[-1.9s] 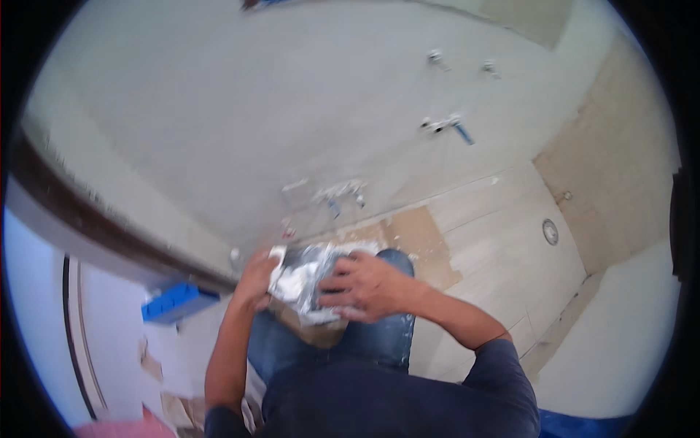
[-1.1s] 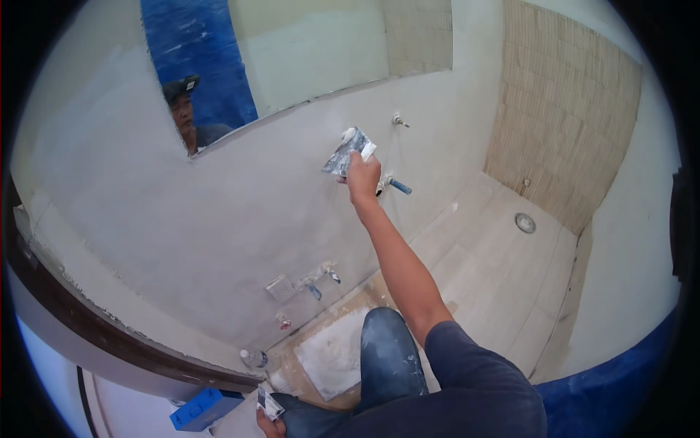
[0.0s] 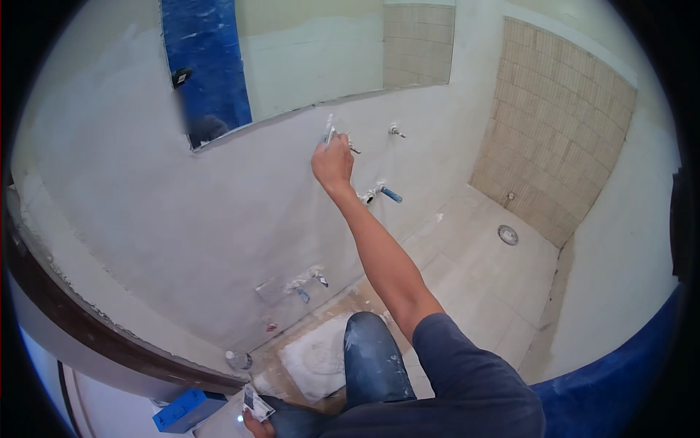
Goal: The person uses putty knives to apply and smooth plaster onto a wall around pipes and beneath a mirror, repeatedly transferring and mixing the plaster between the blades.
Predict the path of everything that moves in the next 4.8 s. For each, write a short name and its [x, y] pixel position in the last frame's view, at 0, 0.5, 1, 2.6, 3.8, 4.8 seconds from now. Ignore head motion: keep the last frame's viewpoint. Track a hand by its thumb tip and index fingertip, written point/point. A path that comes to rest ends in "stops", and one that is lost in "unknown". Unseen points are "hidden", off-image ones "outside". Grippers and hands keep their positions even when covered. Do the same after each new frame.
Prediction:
metal putty knife with dark worn blade: [329, 134] [352, 141] [346, 137] [367, 132] [321, 137] [342, 114]
right hand: [330, 139]/[336, 141] [357, 133]/[351, 130] [351, 121]/[347, 120] [368, 123]/[361, 119] [321, 147]/[326, 131] [355, 124]/[339, 107]

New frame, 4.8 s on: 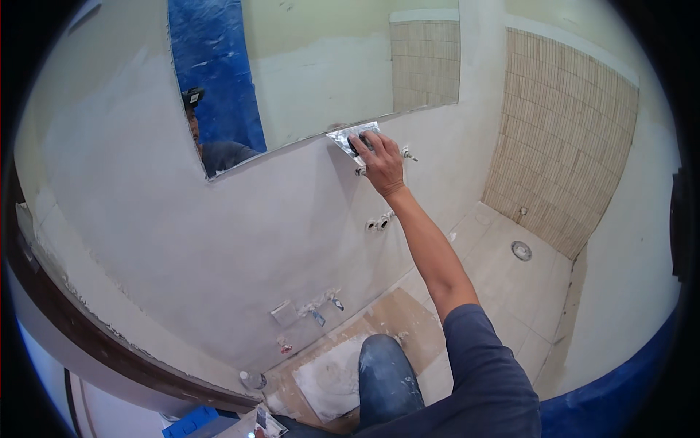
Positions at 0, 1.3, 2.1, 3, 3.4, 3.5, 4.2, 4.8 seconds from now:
metal putty knife with dark worn blade: [354, 140] [354, 155] [383, 142] [354, 168] [335, 152] [329, 151] [326, 151] [330, 171]
right hand: [368, 150]/[352, 134] [369, 165]/[348, 146] [387, 153]/[385, 137] [372, 177]/[359, 156] [350, 164]/[333, 143] [343, 162]/[328, 141] [339, 163]/[323, 143] [342, 178]/[325, 159]

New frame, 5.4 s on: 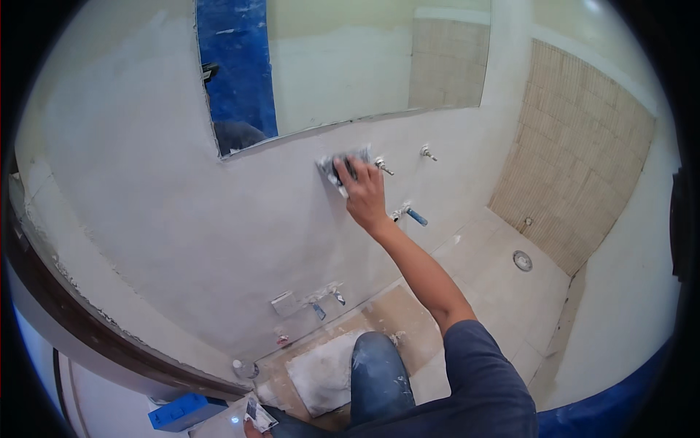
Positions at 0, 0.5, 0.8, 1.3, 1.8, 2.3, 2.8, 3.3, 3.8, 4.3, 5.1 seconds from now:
metal putty knife with dark worn blade: [343, 170] [377, 142] [295, 170] [311, 325] [310, 351] [307, 371] [364, 193] [372, 136] [317, 151] [367, 139] [329, 140]
metal putty knife loaded with white plaster: [260, 415] [259, 416] [261, 414] [276, 357] [273, 371] [274, 380] [265, 409] stops
left hand: [247, 415]/[249, 407] [245, 415]/[247, 408] [246, 414]/[248, 406] [253, 367]/[253, 359] [246, 371]/[244, 360] [251, 373]/[256, 364] [252, 408]/[254, 401] stops
right hand: [355, 180]/[338, 156] [365, 150]/[377, 142] [305, 185]/[311, 156] [340, 317]/[314, 307] [325, 362]/[307, 353] [328, 382]/[310, 378] [365, 195]/[361, 195] [367, 149]/[375, 134] [318, 170]/[326, 145] [361, 152]/[369, 133] [326, 162]/[336, 137]

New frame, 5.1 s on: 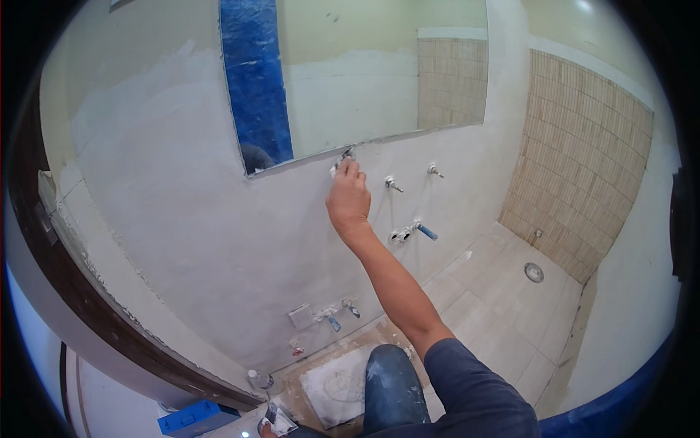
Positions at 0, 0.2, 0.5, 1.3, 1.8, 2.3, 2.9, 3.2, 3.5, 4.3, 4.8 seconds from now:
metal putty knife with dark worn blade: [342, 161] [344, 171] [375, 160] [371, 161] [385, 161] [342, 182] [369, 156] [367, 165] [369, 162] [359, 181] [346, 171]
right hand: [340, 181]/[349, 158] [348, 191]/[352, 167] [370, 175]/[378, 155] [362, 178]/[369, 158] [379, 170]/[388, 155] [360, 193]/[347, 171] [379, 166]/[363, 148] [378, 180]/[360, 157] [380, 176]/[363, 155] [367, 192]/[347, 171] [354, 187]/[335, 167]

